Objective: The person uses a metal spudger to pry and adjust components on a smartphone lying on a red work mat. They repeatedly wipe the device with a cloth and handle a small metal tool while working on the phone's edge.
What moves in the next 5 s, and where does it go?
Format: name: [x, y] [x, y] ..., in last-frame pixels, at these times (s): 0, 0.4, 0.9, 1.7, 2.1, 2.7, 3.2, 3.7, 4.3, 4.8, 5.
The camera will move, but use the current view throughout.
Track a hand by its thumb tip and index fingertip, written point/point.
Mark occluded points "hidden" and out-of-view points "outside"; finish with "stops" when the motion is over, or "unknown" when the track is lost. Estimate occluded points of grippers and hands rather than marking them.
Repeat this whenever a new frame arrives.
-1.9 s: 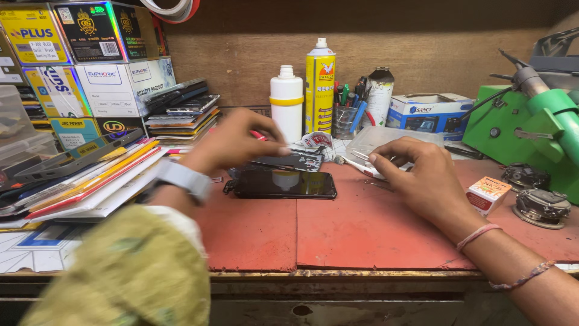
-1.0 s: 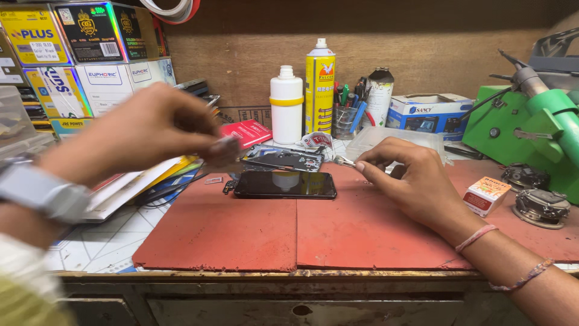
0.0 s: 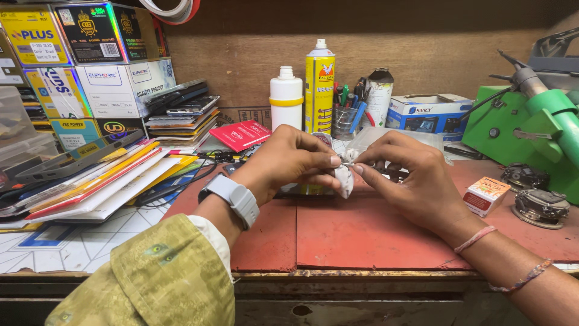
stained white cloth: [343, 180] [282, 181] [259, 212] [332, 208] [323, 190] stops
metal tweezers: [356, 168] [365, 171] [372, 186] [390, 186] [373, 191] [376, 185] [377, 169] [371, 169] [372, 163] [370, 164] [367, 162]
black smartphone: [297, 189] [297, 189] [297, 189] [297, 189] [341, 178] [338, 168] [341, 158] [350, 151] [353, 144] [352, 144] [347, 143]
left hand: [338, 158]/[340, 163] [283, 164]/[272, 174] [266, 212]/[270, 203] [347, 207]/[352, 197] [330, 182]/[329, 174] [334, 191]/[338, 164] [338, 179]/[337, 164] [343, 169]/[335, 160] [351, 164]/[334, 158] [349, 159]/[332, 155] [348, 158]/[333, 153]
right hand: [361, 170]/[363, 164] [367, 172]/[368, 170] [373, 189]/[372, 184] [389, 188]/[389, 181] [379, 192]/[378, 186] [384, 188]/[384, 183] [384, 171]/[383, 168] [379, 170]/[380, 166] [379, 165]/[379, 163] [374, 163]/[375, 159] [373, 159]/[374, 156]

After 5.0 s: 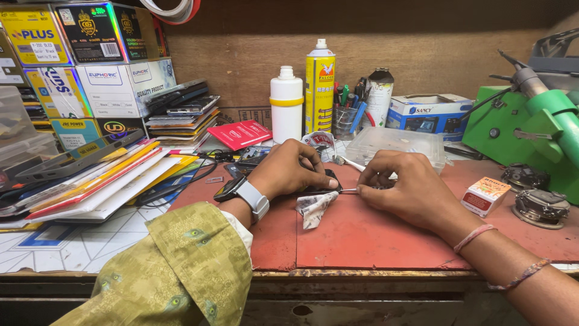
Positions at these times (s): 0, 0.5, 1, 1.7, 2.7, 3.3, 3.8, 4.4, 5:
metal tweezers: [358, 190] [352, 183] [348, 180] [347, 183] [347, 178] [348, 175] stops
black smartphone: [328, 177] [327, 171] [322, 169] [324, 171] [323, 166] [322, 164] [325, 164] stops
left hand: [335, 183]/[318, 176] [331, 181]/[314, 174] [330, 179]/[314, 172] [330, 179]/[315, 171] stops
right hand: [365, 188]/[367, 183] [357, 186]/[359, 181] [357, 184]/[359, 179] [354, 184]/[353, 178] [355, 180]/[357, 175] [356, 178]/[358, 173] stops

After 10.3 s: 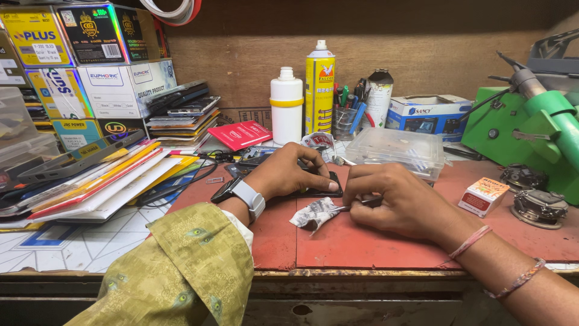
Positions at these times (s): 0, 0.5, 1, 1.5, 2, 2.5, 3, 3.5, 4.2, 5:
stained white cloth: [314, 215] [319, 222] [320, 230] [324, 231] [323, 236] [323, 236] [323, 236] [323, 237] [338, 244] [366, 250]
metal tweezers: [359, 205] [366, 205] [368, 209] [371, 205] [367, 200] [360, 207] [375, 208] [362, 215] [374, 208] [385, 206]
black smartphone: [321, 190] [324, 195] [325, 199] [323, 197] [322, 198] [323, 200] [323, 202] [323, 203] [322, 211] [324, 207]
left hand: [337, 192]/[326, 185] [338, 194]/[326, 186] [336, 194]/[326, 187] [337, 196]/[326, 189] [336, 197]/[324, 190] [337, 199]/[324, 191] [336, 199]/[324, 191] [337, 201]/[325, 194] [338, 207]/[325, 199] [336, 203]/[324, 195]
right hand: [359, 213]/[357, 209] [362, 215]/[354, 209] [364, 219]/[359, 214] [364, 222]/[358, 215] [365, 208]/[364, 201] [358, 215]/[356, 206] [362, 221]/[354, 216] [364, 228]/[358, 223] [366, 222]/[363, 214] [365, 221]/[362, 216]

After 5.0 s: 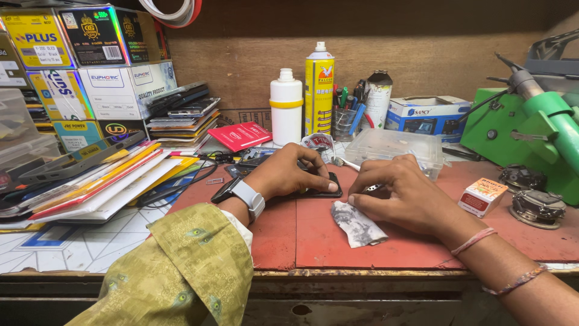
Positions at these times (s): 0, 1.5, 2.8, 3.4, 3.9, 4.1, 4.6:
stained white cloth: [356, 225] [370, 258] stops
metal tweezers: [373, 187] [379, 194] [385, 178] [387, 203] [383, 171] [391, 170] [408, 167]
black smartphone: [321, 191] [330, 207] [333, 210] [334, 214] [335, 216] [337, 218] [338, 221]
left hand: [332, 187]/[321, 181] [343, 200]/[330, 193] [348, 209]/[333, 200] [350, 211]/[336, 203] [352, 215]/[338, 205] [353, 217]/[339, 206] [355, 219]/[340, 208]
right hand: [356, 200]/[354, 197] [386, 189]/[372, 198] [391, 185]/[381, 168] [403, 192]/[387, 173] [399, 186]/[400, 178] [403, 184]/[406, 182] [409, 191]/[416, 200]

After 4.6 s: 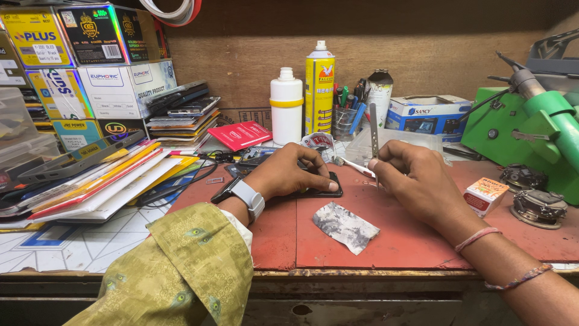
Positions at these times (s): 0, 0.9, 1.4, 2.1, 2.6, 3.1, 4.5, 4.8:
metal tweezers: [375, 145] [372, 153] [374, 153] [375, 148] [378, 145] [386, 144] [388, 151] [393, 158]
black smartphone: [321, 191] [323, 195] [324, 196] [326, 191] [331, 188] [338, 186] [340, 191] [344, 198]
left hand: [334, 188]/[323, 182] [335, 191]/[324, 185] [337, 191]/[326, 185] [339, 187]/[328, 180] [345, 184]/[334, 179] [351, 185]/[338, 178] [356, 190]/[343, 183] [361, 196]/[347, 188]
right hand: [375, 163]/[381, 171] [378, 167]/[389, 181] [379, 168]/[391, 181] [381, 162]/[392, 175] [385, 161]/[397, 175] [393, 162]/[405, 176] [396, 168]/[408, 183] [404, 176]/[415, 190]

